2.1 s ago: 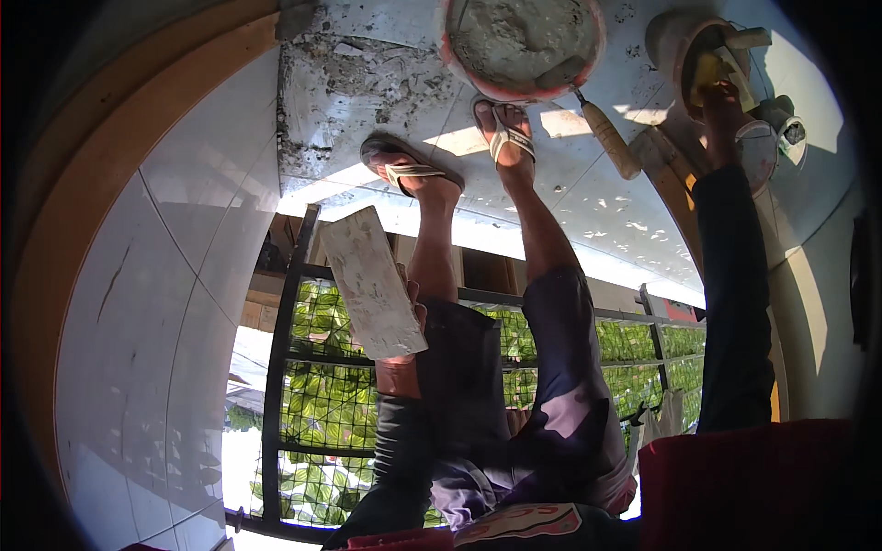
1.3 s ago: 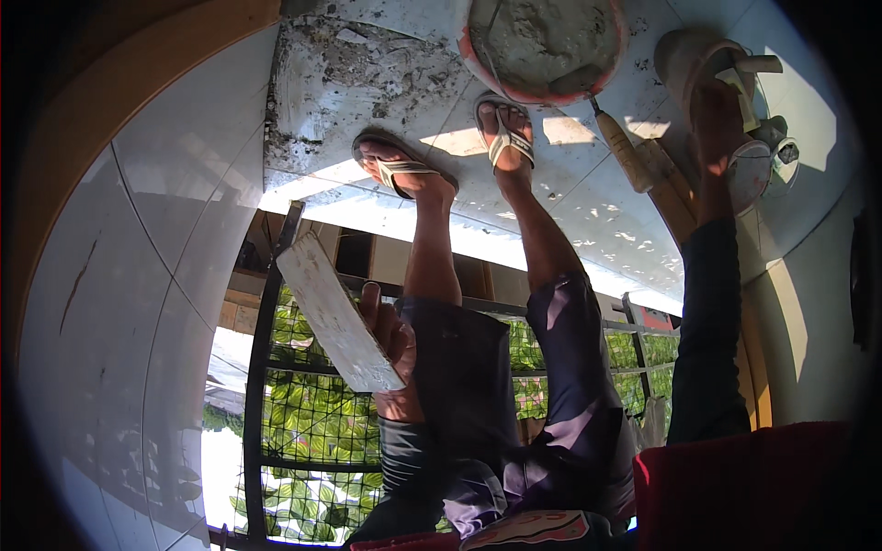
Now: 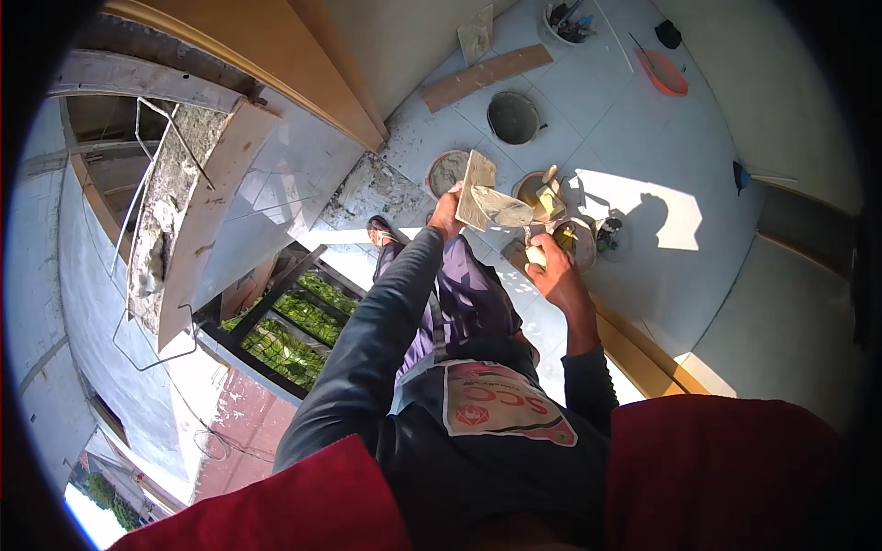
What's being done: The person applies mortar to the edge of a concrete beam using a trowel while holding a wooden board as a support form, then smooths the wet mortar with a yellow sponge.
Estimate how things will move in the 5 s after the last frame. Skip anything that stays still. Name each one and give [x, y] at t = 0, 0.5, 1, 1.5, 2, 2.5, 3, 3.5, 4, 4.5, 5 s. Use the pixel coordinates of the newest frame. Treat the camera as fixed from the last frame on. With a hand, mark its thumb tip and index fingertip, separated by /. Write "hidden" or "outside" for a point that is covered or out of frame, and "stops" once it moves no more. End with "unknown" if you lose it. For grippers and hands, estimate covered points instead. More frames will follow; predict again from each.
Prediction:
wooden plastering float: [475, 190] [308, 229] [235, 337] [233, 326] [226, 336] [223, 338] [225, 344] [228, 356] [217, 356] [202, 372] [209, 366]
pointed trowel with wooden handle: [521, 223] [364, 211] [235, 215] [255, 237] [254, 177] [299, 214] [193, 247] [208, 225] [230, 212] [220, 224] [201, 250]
left hand: [462, 186]/[476, 182] [294, 253]/[306, 224] [232, 357]/[229, 330] [227, 346]/[225, 322] [220, 357]/[221, 333] [219, 359]/[218, 337] [222, 366]/[220, 342] [221, 375]/[220, 350] [210, 378]/[208, 350] [199, 388]/[194, 363] [208, 387]/[201, 356]
right hand: [531, 267]/[536, 246] [424, 304]/[415, 249] [241, 227]/[243, 227] [270, 279]/[271, 275] [275, 222]/[273, 206] [320, 272]/[316, 249] [214, 301]/[215, 260] [215, 262]/[243, 262] [229, 232]/[251, 234] [219, 222]/[230, 240] [211, 299]/[223, 273]

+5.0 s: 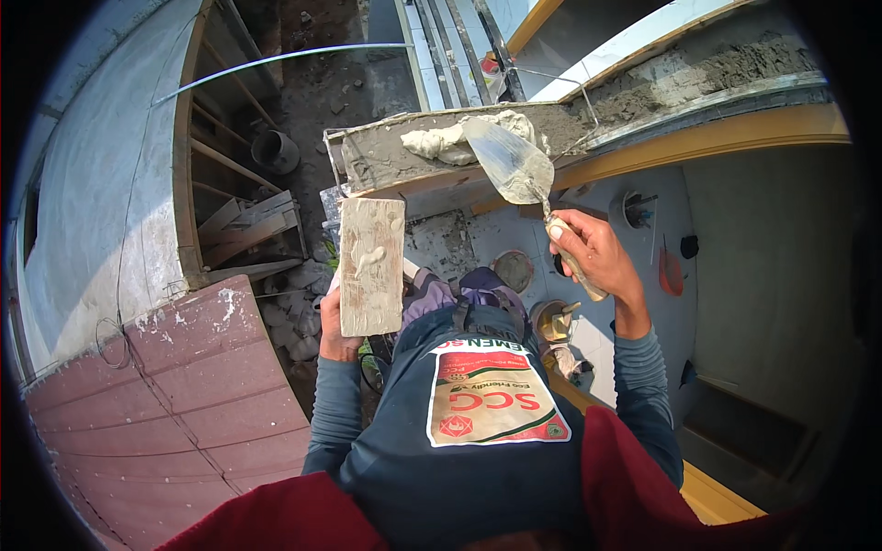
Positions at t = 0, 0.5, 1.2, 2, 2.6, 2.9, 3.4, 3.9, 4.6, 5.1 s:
wooden plastering float: [372, 266] [357, 263] [345, 268] [353, 246] [321, 273] [322, 274] [330, 271] [328, 269] [327, 270] [316, 276]
pointed trowel with wooden handle: [536, 196] [477, 219] [444, 214] [460, 210] [453, 211] [507, 206] [501, 222] [455, 211] [525, 200] [556, 185]
left hand: [346, 283]/[363, 251] [337, 282]/[344, 245] [321, 289]/[332, 257] [339, 259]/[338, 226] [298, 298]/[311, 271] [304, 300]/[308, 268] [303, 291]/[317, 263] [308, 293]/[313, 261] [307, 293]/[313, 264] [301, 301]/[309, 275]
right hand: [554, 231]/[546, 223] [527, 222]/[501, 235] [470, 224]/[456, 238] [488, 222]/[476, 234] [480, 215]/[474, 232] [541, 220]/[525, 237] [545, 228]/[524, 236] [491, 209]/[469, 230] [547, 222]/[542, 236] [568, 202]/[575, 225]

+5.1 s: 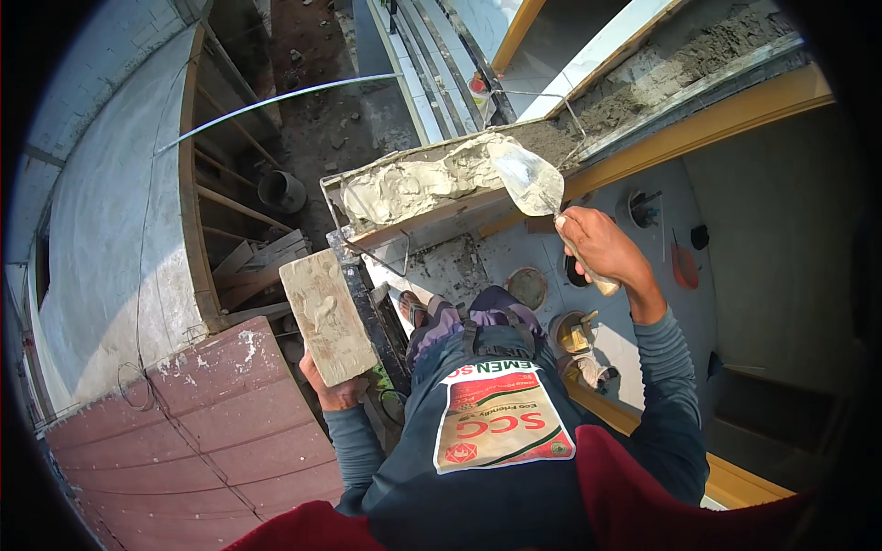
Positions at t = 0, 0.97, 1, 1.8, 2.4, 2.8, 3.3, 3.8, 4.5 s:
pointed trowel with wooden handle: [549, 204] [514, 240] [511, 241] [541, 211] [473, 230] [529, 227] [468, 237] [501, 274] [529, 220]
right hand: [562, 219]/[572, 241] [561, 238]/[535, 247] [556, 241]/[529, 253] [561, 224]/[561, 240] [499, 230]/[487, 252] [561, 220]/[537, 238] [490, 240]/[480, 259] [528, 279]/[519, 296] [549, 225]/[542, 242]

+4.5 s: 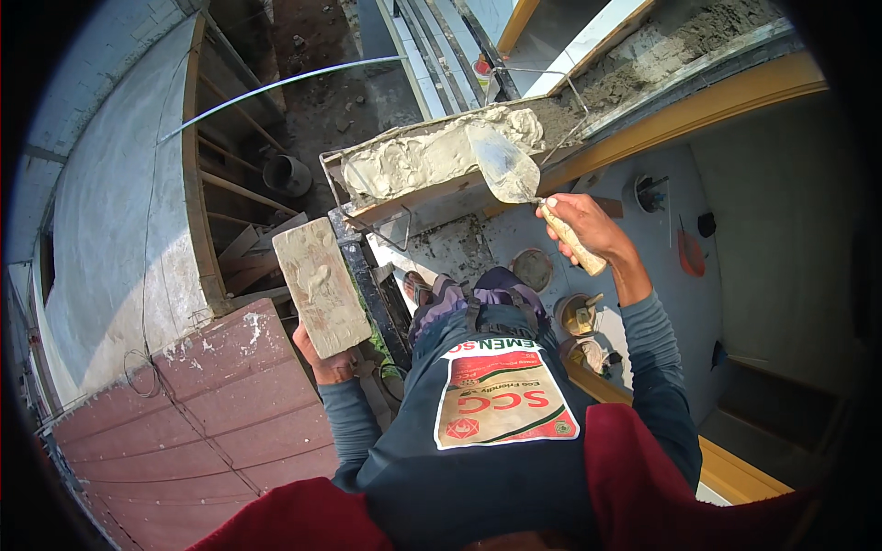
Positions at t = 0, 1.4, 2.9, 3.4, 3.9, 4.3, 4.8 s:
wooden plastering float: [321, 287] [322, 285] [441, 358] [414, 307] [369, 329] [369, 313] [379, 315]
pointed trowel with wooden handle: [529, 196] [473, 216] [512, 195] [449, 185] [441, 213] [527, 215] [492, 240]
left hand: [307, 313]/[316, 287] [307, 312]/[314, 286] [435, 391]/[435, 361] [399, 333]/[413, 302] [357, 352]/[363, 321] [358, 331]/[363, 309] [367, 329]/[368, 308]
right hand: [550, 201]/[543, 218] [495, 227]/[490, 245] [545, 219]/[535, 213] [476, 224]/[481, 209] [473, 242]/[471, 229] [543, 236]/[535, 236] [515, 243]/[500, 253]

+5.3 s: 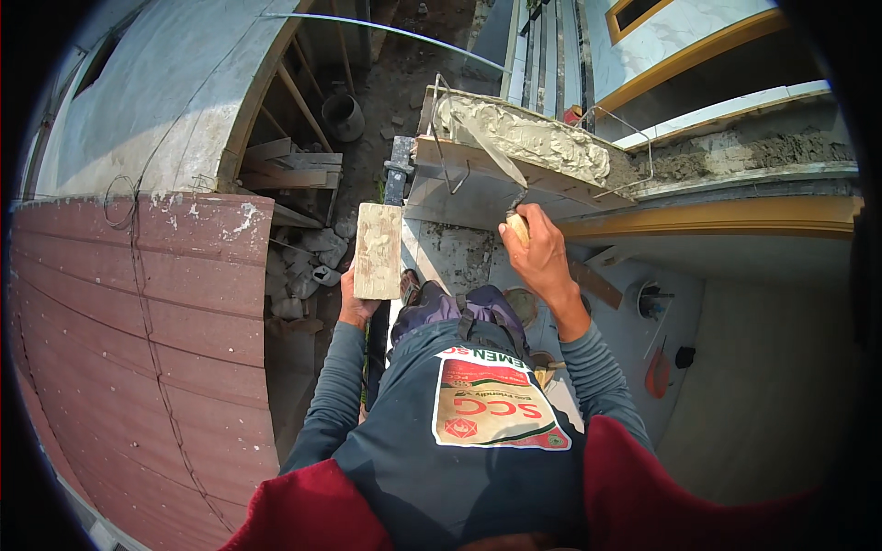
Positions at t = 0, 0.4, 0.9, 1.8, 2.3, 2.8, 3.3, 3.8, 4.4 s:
wooden plastering float: [378, 251] [379, 250] [380, 252] [374, 254] [354, 263] stops
pointed trowel with wooden handle: [510, 186] [489, 188] [506, 174] [545, 162] [558, 175] [525, 148] [513, 152] [558, 176] [551, 175]
left hand: [357, 259]/[373, 246] [359, 259]/[378, 248] [359, 261]/[375, 246] [354, 265]/[370, 248] [337, 278]/[353, 259] stops
right hand: [509, 224]/[519, 211] [497, 232]/[502, 216] [511, 221]/[519, 204] [558, 170]/[565, 187] [582, 178]/[570, 193] [545, 142]/[537, 159] [533, 152]/[523, 169] [575, 178]/[564, 192] [569, 179]/[558, 192]

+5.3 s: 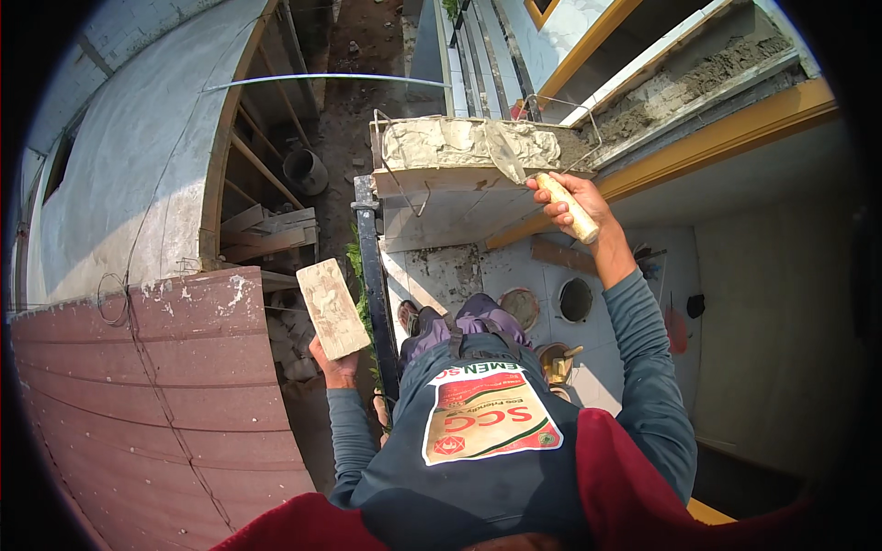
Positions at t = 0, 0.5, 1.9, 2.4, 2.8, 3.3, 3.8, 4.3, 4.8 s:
wooden plastering float: [333, 309] [339, 302] [337, 304] [418, 277] [464, 269] [444, 278] [421, 287] [418, 280] [411, 279]
pointed trowel with wooden handle: [528, 179] [502, 187] [583, 181] [619, 199] [601, 223] [595, 197] [584, 199] [576, 226] [580, 173]
left hand: [321, 325]/[330, 305] [327, 319]/[337, 301] [324, 320]/[334, 301] [406, 282]/[413, 257] [455, 265]/[462, 254] [434, 279]/[441, 267] [414, 287]/[419, 274] [408, 288]/[416, 258] [402, 289]/[409, 264]
right hand: [554, 172]/[531, 183] [517, 186]/[503, 201] [588, 199]/[593, 209] [627, 219]/[615, 224] [609, 235]/[599, 245] [602, 212]/[600, 231] [594, 204]/[585, 216] [594, 230]/[576, 238] [601, 173]/[579, 182]

